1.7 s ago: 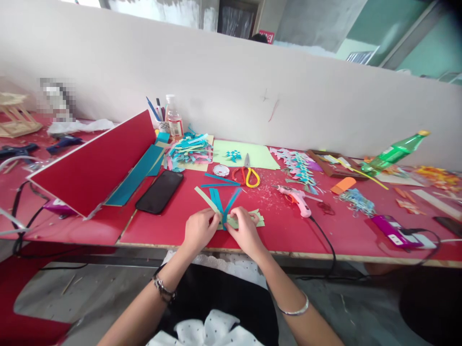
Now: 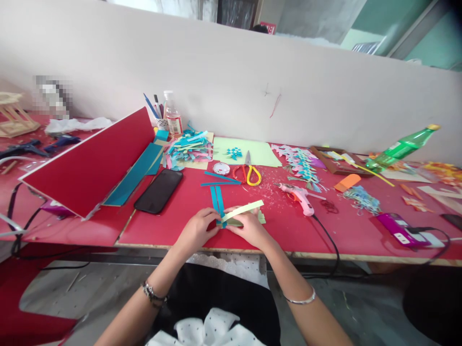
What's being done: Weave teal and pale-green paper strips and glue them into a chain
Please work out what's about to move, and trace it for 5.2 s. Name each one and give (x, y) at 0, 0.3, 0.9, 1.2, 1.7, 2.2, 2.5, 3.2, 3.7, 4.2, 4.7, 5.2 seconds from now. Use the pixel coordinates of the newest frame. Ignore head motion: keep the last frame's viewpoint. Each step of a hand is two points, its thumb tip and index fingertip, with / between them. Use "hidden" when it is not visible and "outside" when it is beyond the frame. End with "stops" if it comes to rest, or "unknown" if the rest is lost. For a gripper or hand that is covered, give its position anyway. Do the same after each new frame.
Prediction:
left hand: (219, 225)/(223, 222) (219, 225)/(224, 222) (218, 225)/(224, 222) (219, 224)/(224, 222) (218, 224)/(224, 222) (223, 221)/(222, 222) (225, 219)/(221, 222) (223, 219)/(221, 223) (227, 223)/(222, 222) (225, 214)/(222, 219) (225, 213)/(221, 218) (231, 214)/(220, 220)
right hand: (227, 226)/(224, 219) (239, 218)/(236, 210) (237, 229)/(230, 223) (251, 225)/(246, 219) (243, 212)/(245, 211) (249, 214)/(252, 205) (255, 214)/(253, 207) (266, 211)/(263, 211) (265, 208)/(260, 210) (248, 210)/(244, 204) (245, 214)/(247, 213) (240, 209)/(235, 207)

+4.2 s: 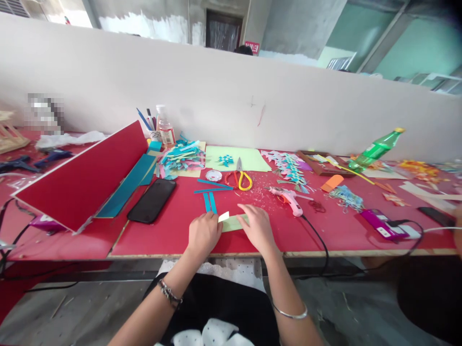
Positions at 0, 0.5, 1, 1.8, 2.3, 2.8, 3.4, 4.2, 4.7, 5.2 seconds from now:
left hand: (219, 219)/(216, 225) (219, 218)/(215, 224) (224, 220)/(214, 226) (219, 215)/(214, 223) (218, 215)/(212, 223) (218, 216)/(211, 223) (218, 215)/(212, 223) (220, 219)/(222, 217) (224, 222)/(223, 223) (220, 219)/(222, 218)
right hand: (240, 215)/(236, 209) (238, 219)/(240, 218) (232, 214)/(228, 212) (254, 216)/(252, 212) (243, 227)/(247, 221) (235, 225)/(240, 202) (228, 226)/(224, 216) (225, 217)/(222, 216) (225, 217)/(220, 218) (229, 197)/(221, 194)

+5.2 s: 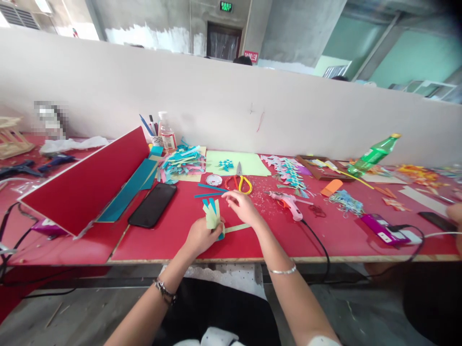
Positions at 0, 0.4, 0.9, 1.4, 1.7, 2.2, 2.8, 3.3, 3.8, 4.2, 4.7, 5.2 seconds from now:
woven teal and pale-green paper strips: (217, 223) (216, 223) (215, 223) (216, 222) (216, 223) (216, 224) (223, 224) stops
folded teal paper strip: (214, 190) (213, 188) (215, 188) (227, 182) (233, 191) (236, 205) (237, 240) (237, 243) (235, 243) (233, 242) (231, 239) (229, 235)
left hand: (220, 224)/(222, 223) (220, 224)/(222, 222) (220, 224)/(222, 223) (220, 224)/(222, 222) (220, 224)/(222, 224) (221, 224)/(223, 224) (225, 227)/(222, 230) (222, 231)/(222, 227) (224, 231)/(226, 223) (222, 235)/(227, 224) (223, 235)/(225, 226) (223, 235)/(227, 231)
right hand: (229, 202)/(221, 199) (230, 192)/(227, 194) (227, 193)/(223, 191) (227, 193)/(228, 198) (233, 198)/(228, 193) (234, 220)/(227, 220) (239, 246)/(227, 247) (239, 249)/(227, 249) (242, 250)/(229, 247) (239, 247)/(227, 245) (235, 242)/(227, 243) (245, 230)/(236, 227)

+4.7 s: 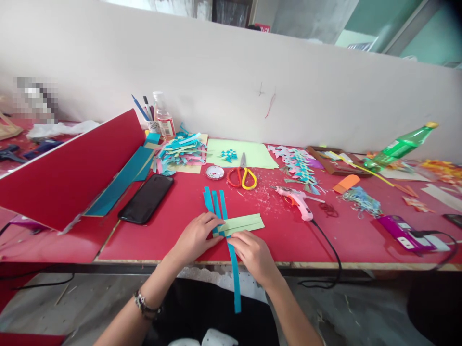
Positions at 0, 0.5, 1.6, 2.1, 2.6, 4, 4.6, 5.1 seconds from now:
folded teal paper strip: (230, 243) (229, 239) (221, 241) (221, 242) (221, 242) (219, 245) (223, 240) (225, 211)
left hand: (221, 235)/(224, 225) (222, 235)/(226, 230) (216, 221)/(214, 225) (216, 221)/(215, 224) (216, 221)/(214, 226) (215, 213)/(209, 227) stops
right hand: (235, 243)/(226, 244) (246, 231)/(237, 227) (238, 219)/(238, 207) (240, 221)/(235, 220) (240, 216)/(242, 224) (228, 271)/(219, 231) (227, 230)/(221, 230) (228, 223)/(226, 220)

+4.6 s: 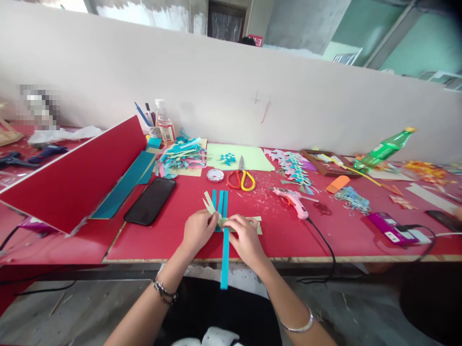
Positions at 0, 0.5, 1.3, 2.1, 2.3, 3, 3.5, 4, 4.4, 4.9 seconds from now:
folded teal paper strip: (226, 238) (227, 211) (224, 205) (224, 206) (228, 206) (228, 206) (225, 206) stops
left hand: (217, 214)/(213, 227) (217, 214)/(213, 226) (218, 231)/(222, 226) (218, 230)/(221, 225) (216, 228)/(218, 218) (218, 228)/(224, 220) (217, 223)/(221, 213) (215, 225)/(221, 215) (218, 226)/(221, 220) (219, 232)/(221, 219)
right hand: (229, 229)/(224, 229) (230, 223)/(229, 220) (225, 231)/(222, 224) (225, 231)/(222, 225) (245, 225)/(247, 213) (232, 228)/(228, 222) (231, 229)/(227, 223) (231, 227)/(225, 221) (228, 229)/(224, 222) (228, 231)/(225, 222)

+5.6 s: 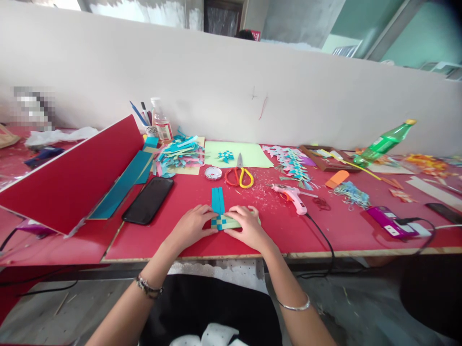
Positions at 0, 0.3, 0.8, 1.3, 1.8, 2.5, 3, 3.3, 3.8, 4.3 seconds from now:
pink hot glue gun: (292, 195) (292, 195) (292, 195) (292, 195) (292, 195) (292, 195) (297, 189) (273, 204) (257, 213) (259, 213)
left hand: (218, 229)/(220, 217) (218, 230)/(223, 225) (217, 230)/(221, 227) (218, 229)/(222, 227) (220, 230)/(221, 227) (218, 218)/(216, 223) (214, 215)/(210, 228) stops
right hand: (226, 228)/(225, 216) (227, 228)/(225, 218) (236, 229)/(239, 224) (227, 227)/(228, 224) (231, 225)/(231, 225) (272, 197)/(274, 193) (299, 202)/(301, 200) (267, 223)/(281, 209) (259, 230)/(265, 216) (264, 229)/(267, 216)

